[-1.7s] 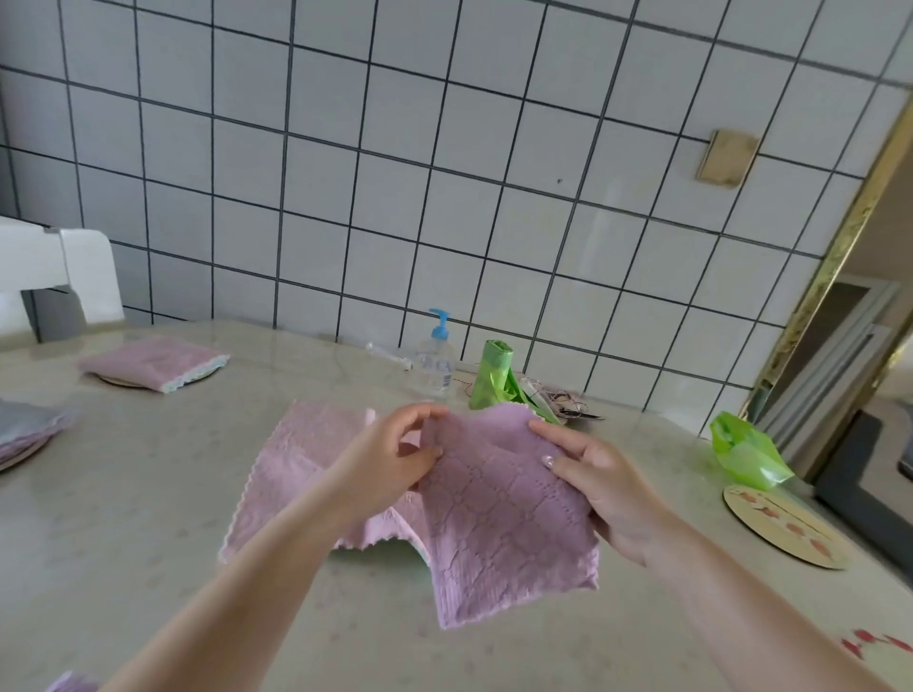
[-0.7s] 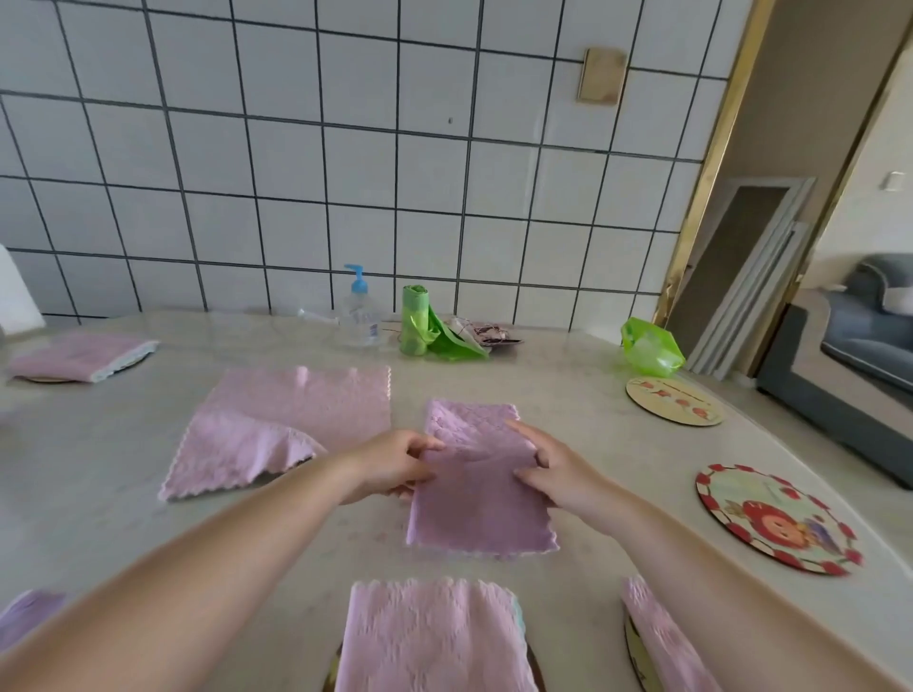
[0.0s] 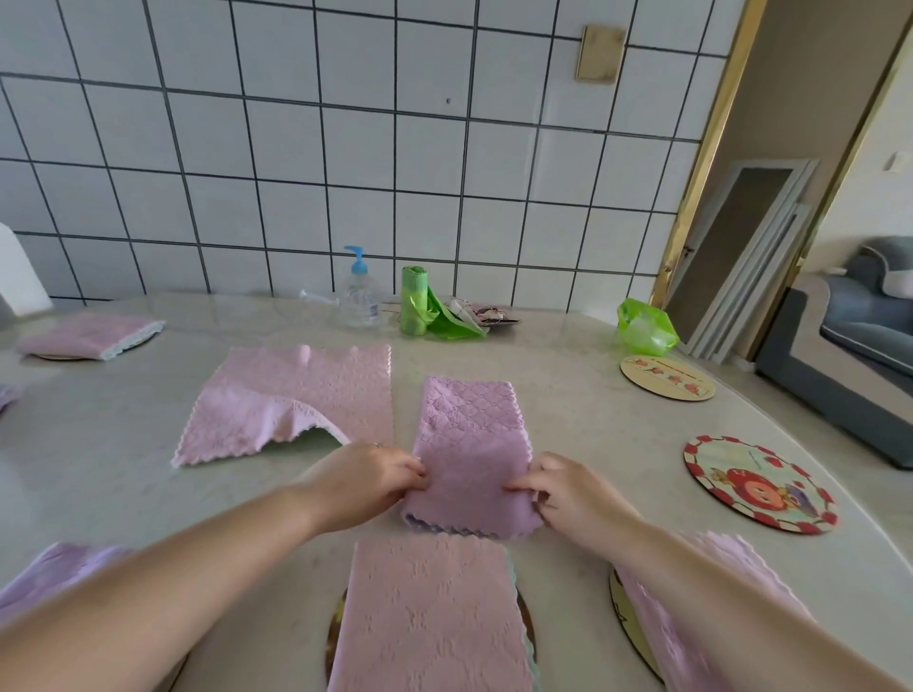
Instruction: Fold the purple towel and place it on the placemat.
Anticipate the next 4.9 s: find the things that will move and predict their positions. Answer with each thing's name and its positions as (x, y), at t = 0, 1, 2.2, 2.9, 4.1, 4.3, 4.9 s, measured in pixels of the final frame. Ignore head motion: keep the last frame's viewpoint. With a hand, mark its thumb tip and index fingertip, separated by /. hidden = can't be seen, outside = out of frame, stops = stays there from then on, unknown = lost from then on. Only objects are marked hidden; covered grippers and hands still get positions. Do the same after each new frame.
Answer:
purple towel: (472, 457) (467, 448) (462, 458) (490, 448) (773, 479) (775, 481) (760, 473)
left hand: (403, 487)/(423, 491) (432, 447)/(424, 413) (451, 452)/(427, 414) (439, 452)/(453, 426) (713, 466)/(712, 449) (717, 467)/(709, 447) (736, 478)/(713, 448)
right hand: (539, 502)/(498, 485) (502, 418)/(509, 414) (485, 444)/(491, 417) (524, 441)/(529, 441) (833, 473)/(812, 454) (843, 473)/(834, 452) (758, 470)/(746, 457)

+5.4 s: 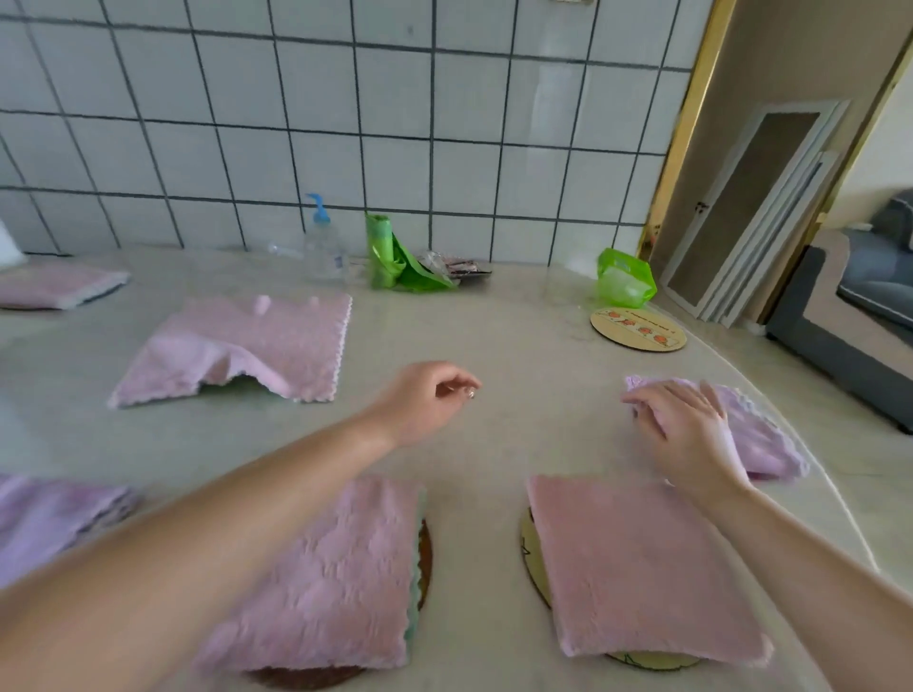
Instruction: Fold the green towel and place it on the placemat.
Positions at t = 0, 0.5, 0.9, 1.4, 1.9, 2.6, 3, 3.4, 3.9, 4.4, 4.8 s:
purple towel: (735, 425) (620, 394) stops
green towel with pink reverse side: (245, 347) (245, 347) (277, 345) (297, 309) (288, 335) (322, 320) (347, 415) (341, 411) (353, 413) (338, 400) (332, 406)
left hand: (468, 393)/(478, 390) (236, 390)/(251, 398) (215, 414)/(202, 388) (79, 252)/(116, 246) (38, 204)/(31, 216) (87, 293)/(93, 292) (151, 388)/(159, 384) (162, 373)/(167, 370) (192, 365)/(179, 371) (285, 389)/(283, 378) (264, 414)/(266, 373)
right hand: (643, 401)/(622, 406) (295, 436)/(286, 417) (287, 401)/(300, 389) (289, 222)/(272, 196) (321, 190)/(328, 187) (359, 296)/(403, 304) (421, 374)/(432, 380) (395, 351)/(400, 358) (390, 344)/(397, 347) (290, 379)/(301, 352) (340, 386)/(360, 356)

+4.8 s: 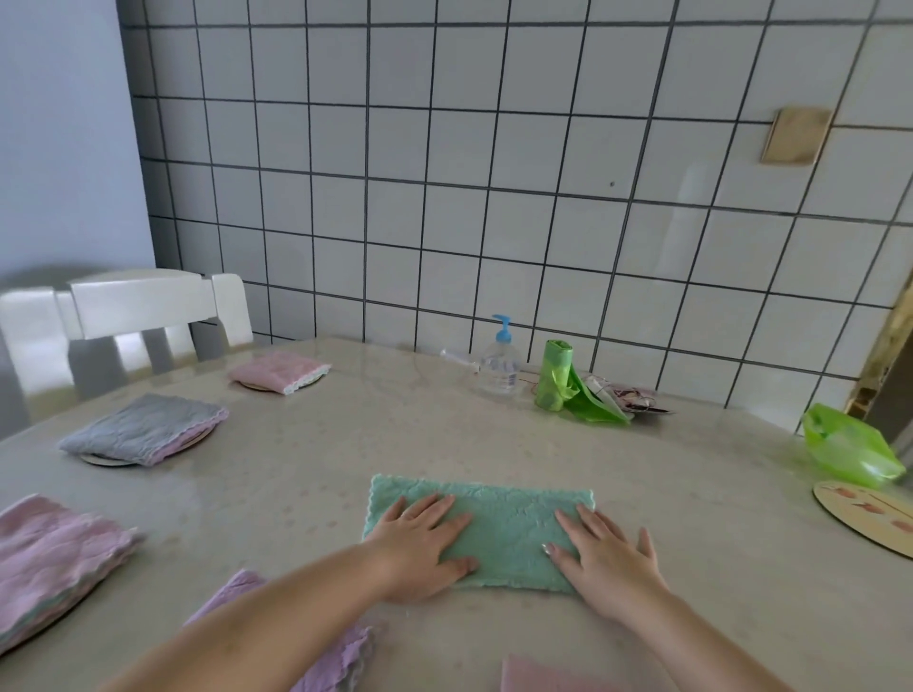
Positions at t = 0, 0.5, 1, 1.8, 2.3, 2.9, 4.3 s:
green towel with pink reverse side: (492, 534) (497, 536) (473, 529) (488, 534) (485, 533) (493, 522) (477, 520)
left hand: (475, 558)/(468, 504) (453, 578)/(456, 532) (474, 579)/(485, 583) (413, 503)/(433, 506) (394, 565)/(428, 559) (427, 518)/(444, 521) (471, 511)/(463, 476)
right hand: (548, 539)/(559, 501) (560, 512)/(557, 504) (493, 493)/(484, 490) (537, 516)/(525, 513) (564, 561)/(546, 564) (550, 547)/(536, 559) (479, 512)/(489, 482)

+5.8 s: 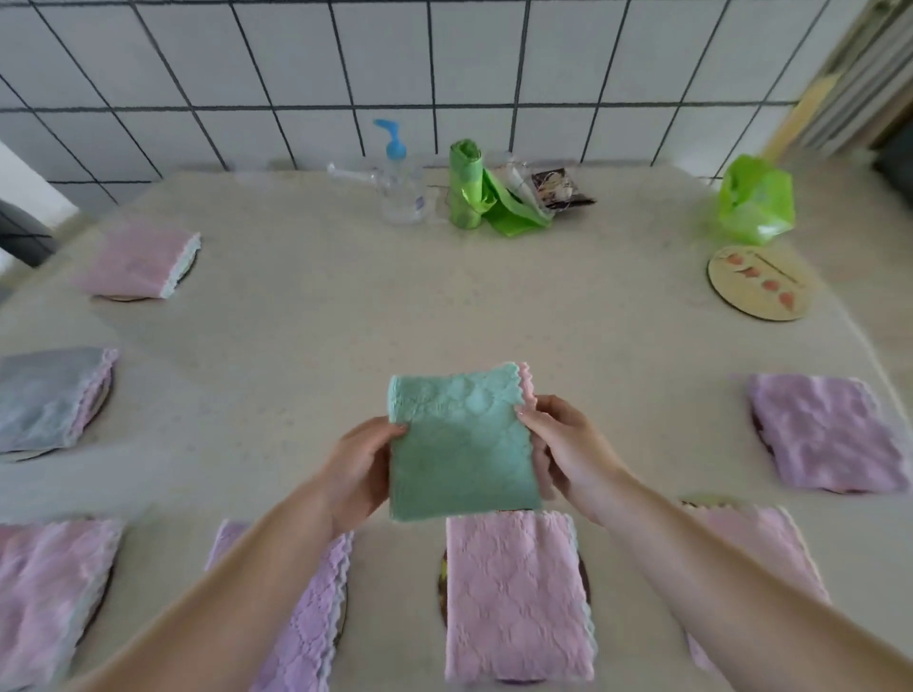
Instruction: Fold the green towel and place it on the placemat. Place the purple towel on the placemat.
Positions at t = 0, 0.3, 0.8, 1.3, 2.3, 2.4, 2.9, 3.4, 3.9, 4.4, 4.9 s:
green towel with pink reverse side: (462, 444) (610, 486) outside outside (787, 273) (777, 276) (772, 279) stops
left hand: (409, 430)/(430, 426) (550, 467)/(566, 462) (847, 515)/(852, 508) (879, 487)/(873, 461) (754, 268)/(743, 252) (747, 268)/(736, 253) (720, 289)/(703, 272) (726, 314)/(711, 297) (777, 403)/(753, 415) (787, 402)/(776, 415) (782, 463)/(801, 469)
right hand: (519, 410)/(513, 421) (688, 462)/(659, 447) outside outside (820, 270)/(819, 252) (812, 270)/(803, 255) (818, 278)/(812, 257) (835, 298)/(825, 286) (845, 396)/(844, 389) (848, 385)/(846, 380) (870, 431)/(877, 438)

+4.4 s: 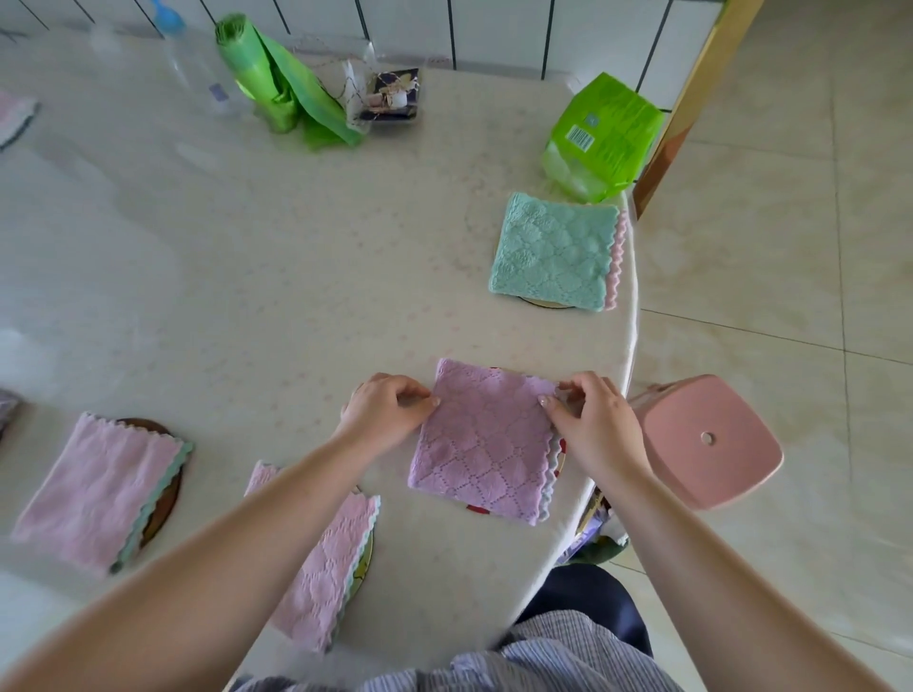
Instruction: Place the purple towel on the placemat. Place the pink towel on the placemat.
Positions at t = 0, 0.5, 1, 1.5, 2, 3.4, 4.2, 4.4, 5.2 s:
purple towel: (489, 439) (490, 437) (500, 437) (525, 424) stops
pink towel: (321, 564) (321, 564) (321, 564) (327, 532) (314, 531) (342, 539) stops
pink towel with green edge: (103, 489) (103, 489) (103, 489) (103, 489) (103, 489) (103, 489) (125, 492) (124, 494) (141, 483)
left hand: (441, 395)/(432, 406) (426, 457)/(418, 467) (350, 450)/(351, 444) (223, 559)/(219, 567) (224, 557)/(197, 567) (23, 488)/(44, 475) (58, 478)/(34, 490) (52, 479)/(19, 492) (35, 514)/(78, 467)
right hand: (547, 396)/(561, 391) (542, 452)/(555, 462) (534, 464)/(557, 439) (340, 575)/(349, 570) (327, 562)/(329, 596) (121, 565)/(151, 516) (143, 511)/(116, 534) (142, 513)/(118, 534) (81, 530)/(130, 486)

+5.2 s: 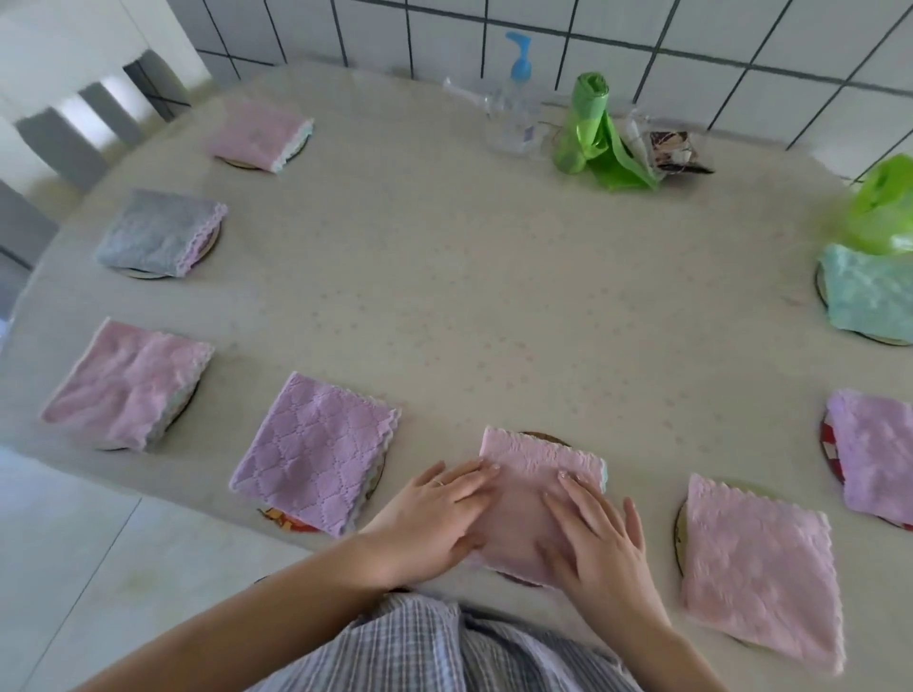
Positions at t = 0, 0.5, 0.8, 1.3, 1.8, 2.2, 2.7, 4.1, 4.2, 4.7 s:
pink towel with green edge: (531, 499) (562, 509) stops
pink towel with gray edge: (128, 382) (128, 382) (128, 382) (128, 382) (128, 382) (128, 382) (137, 386) (109, 361) stops
left hand: (485, 526)/(501, 478) (247, 454)/(239, 429) (253, 463)/(250, 461) (253, 476)/(249, 471) (238, 464)/(219, 462) (100, 363)/(82, 371) (82, 397)/(20, 399) (142, 197)/(155, 193) (152, 199)/(169, 195) (166, 200)/(162, 199)
right hand: (544, 544)/(545, 500) (387, 487)/(386, 486) (358, 501)/(369, 513) (354, 492)/(350, 511) (364, 441)/(357, 453) (186, 383)/(186, 378) (155, 414)/(171, 423) (111, 266)/(98, 258) (124, 265)/(100, 256) (160, 258)/(162, 259)

